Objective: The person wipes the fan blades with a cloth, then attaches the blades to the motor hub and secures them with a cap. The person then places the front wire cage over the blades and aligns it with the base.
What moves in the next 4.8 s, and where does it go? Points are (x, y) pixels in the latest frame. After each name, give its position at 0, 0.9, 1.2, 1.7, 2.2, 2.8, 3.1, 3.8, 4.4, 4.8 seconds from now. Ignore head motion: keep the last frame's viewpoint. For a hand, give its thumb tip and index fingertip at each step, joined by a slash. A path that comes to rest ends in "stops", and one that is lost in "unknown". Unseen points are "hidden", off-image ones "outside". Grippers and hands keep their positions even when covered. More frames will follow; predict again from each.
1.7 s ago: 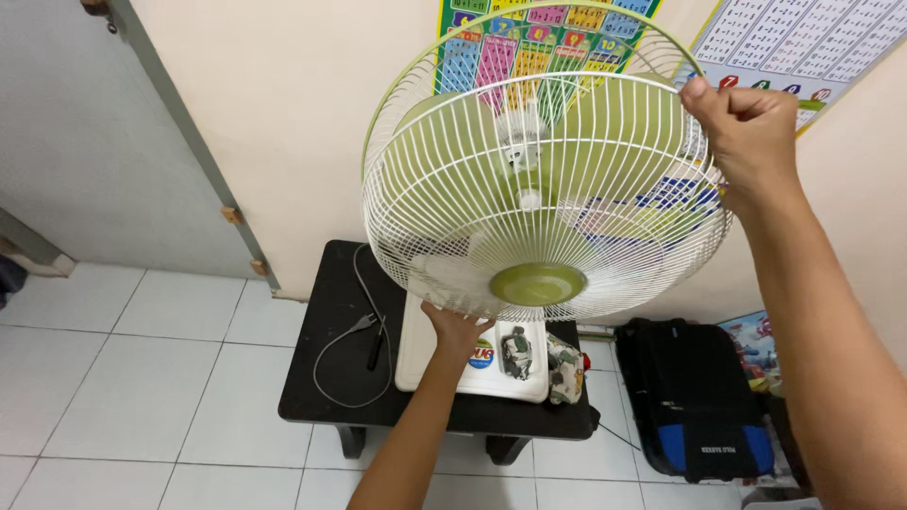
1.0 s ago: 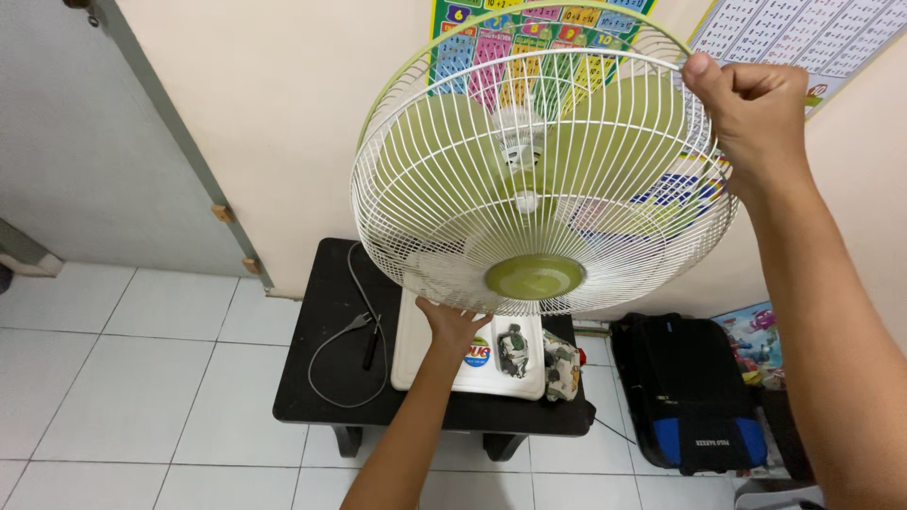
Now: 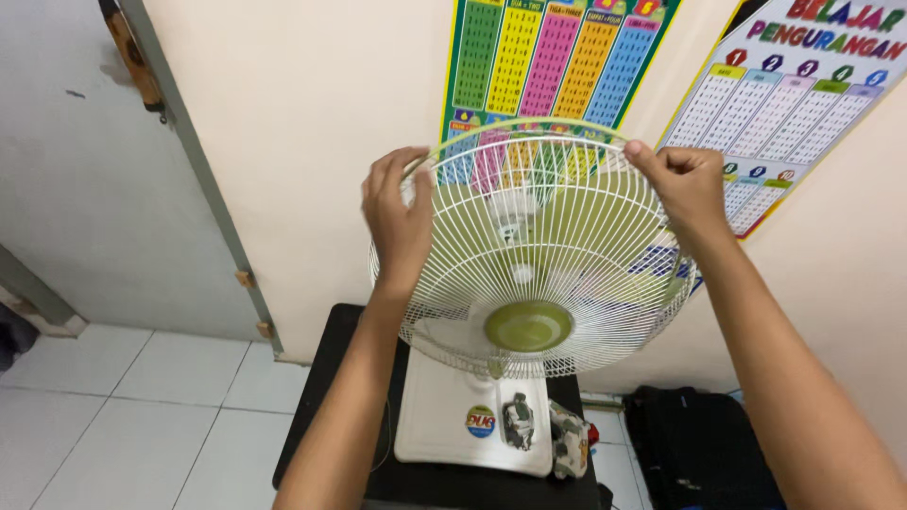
left hand: (422, 172)/(422, 156) (469, 143)/(468, 161) (464, 146)/(466, 161) (459, 143)/(455, 144) (453, 145)/(455, 148) (461, 141)/(460, 153) (461, 144)/(457, 154) (466, 136)/(460, 154) (472, 139)/(453, 137) (489, 125)/(493, 124)
right hand: (632, 147)/(660, 193) (639, 148)/(647, 184) (642, 149)/(650, 165) (594, 230)/(656, 187) (568, 189)/(624, 159) (626, 146)/(626, 141) (626, 142)/(631, 146) (609, 158)/(621, 152) (588, 191)/(620, 146) (593, 178)/(621, 150)

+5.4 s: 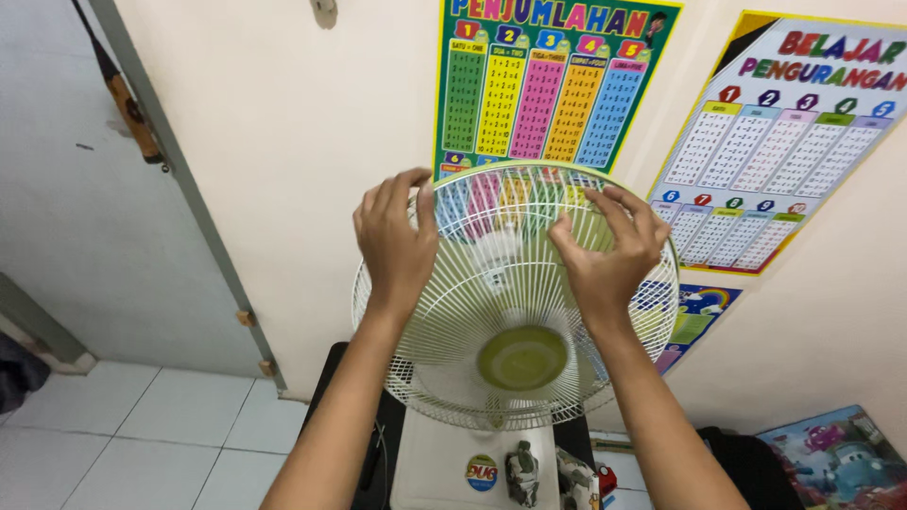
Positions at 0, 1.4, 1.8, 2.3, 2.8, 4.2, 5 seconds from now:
left hand: (428, 190)/(426, 179) (342, 291)/(365, 299) (335, 300)/(347, 303) (516, 237)/(506, 221) (516, 251)/(503, 250) (525, 286)/(494, 245) (357, 319)/(373, 312)
right hand: (567, 223)/(589, 197) (568, 222)/(584, 198) (561, 222)/(581, 202) (559, 229)/(589, 209) (563, 239)/(588, 214) (683, 302)/(659, 298) (690, 306)/(665, 303)

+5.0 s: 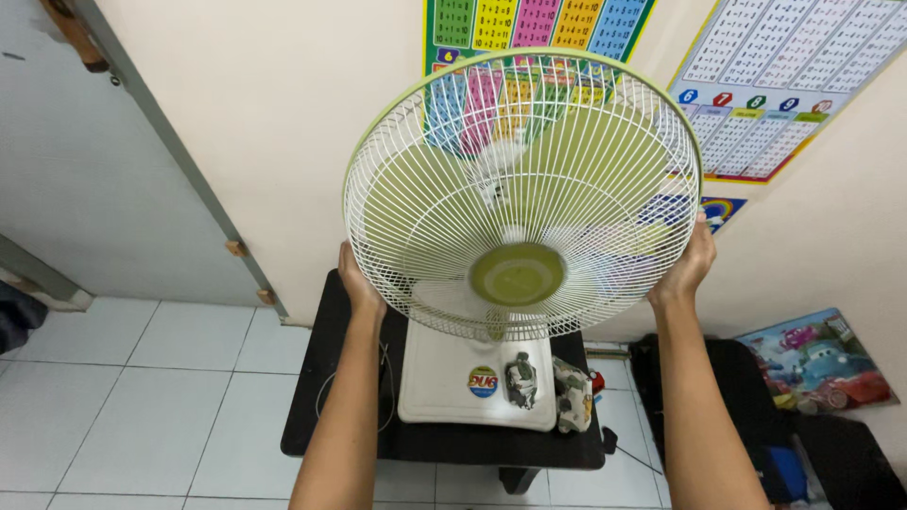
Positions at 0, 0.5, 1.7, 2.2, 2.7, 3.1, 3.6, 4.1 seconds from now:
white wire front fan cage with green center: (520, 207) (524, 212) (520, 215) (524, 212) (523, 210) (523, 208) (528, 208) (540, 198)
left hand: (348, 244)/(365, 236) (354, 236)/(375, 228) (345, 247)/(368, 238) (396, 294)/(410, 274) (395, 296)/(405, 279) (352, 249)/(365, 239) (354, 250)/(366, 239) (391, 317)/(403, 303)
right hand: (706, 213)/(678, 212) (689, 251)/(666, 232) (684, 265)/(657, 245) (635, 306)/(606, 274) (628, 303)/(602, 275) (626, 300)/(602, 274) (626, 304)/(600, 277) (562, 345)/(540, 333)

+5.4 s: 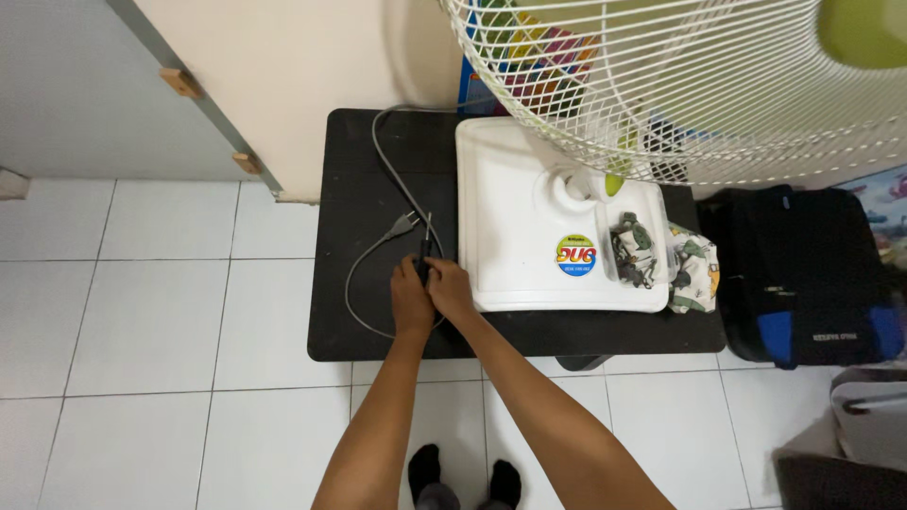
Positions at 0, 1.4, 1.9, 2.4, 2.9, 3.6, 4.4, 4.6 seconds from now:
black-handled screwdriver: (424, 259) (450, 123) (477, 136) (475, 115) (468, 112) (468, 111) (472, 104) (470, 101)
left hand: (428, 276)/(414, 256) (388, 54)/(380, 43) outside outside outside outside outside outside
right hand: (432, 269)/(428, 259) (444, 154)/(449, 125) (477, 168)/(481, 146) (476, 143)/(474, 122) (474, 151)/(473, 128) (471, 145)/(471, 126) (487, 137)/(481, 131) (479, 142)/(479, 122)

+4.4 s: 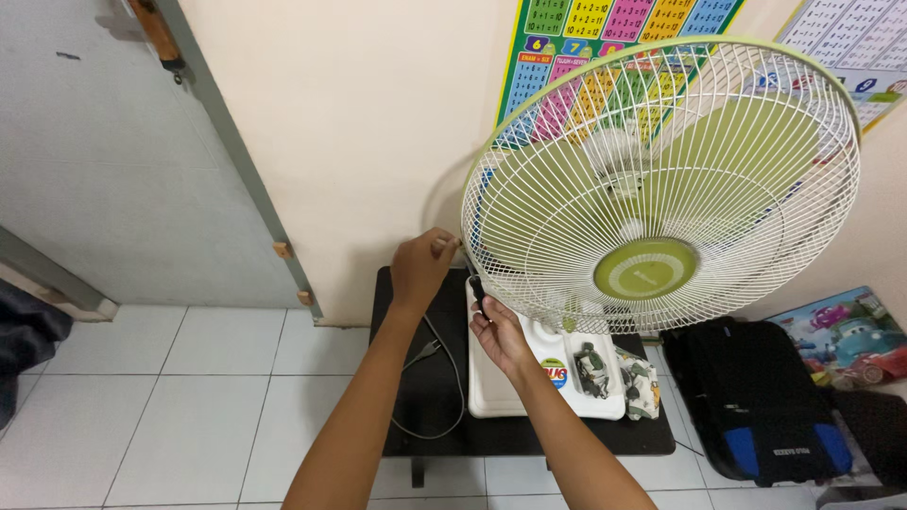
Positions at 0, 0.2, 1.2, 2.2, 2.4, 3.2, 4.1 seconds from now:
black-handled screwdriver: (476, 286) (475, 286) (470, 290) (475, 289) (473, 288) (443, 378) hidden
left hand: (454, 242)/(451, 242) (456, 243)/(456, 235) (456, 245)/(457, 241) (459, 243)/(458, 239) (452, 252)/(450, 244) (440, 385)/(437, 375) (450, 360)/(449, 363)
right hand: (485, 301)/(481, 296) (480, 304)/(480, 292) (473, 311)/(472, 294) (484, 296)/(474, 288) (478, 302)/(471, 295) (441, 388)/(448, 384) (464, 357)/(456, 368)

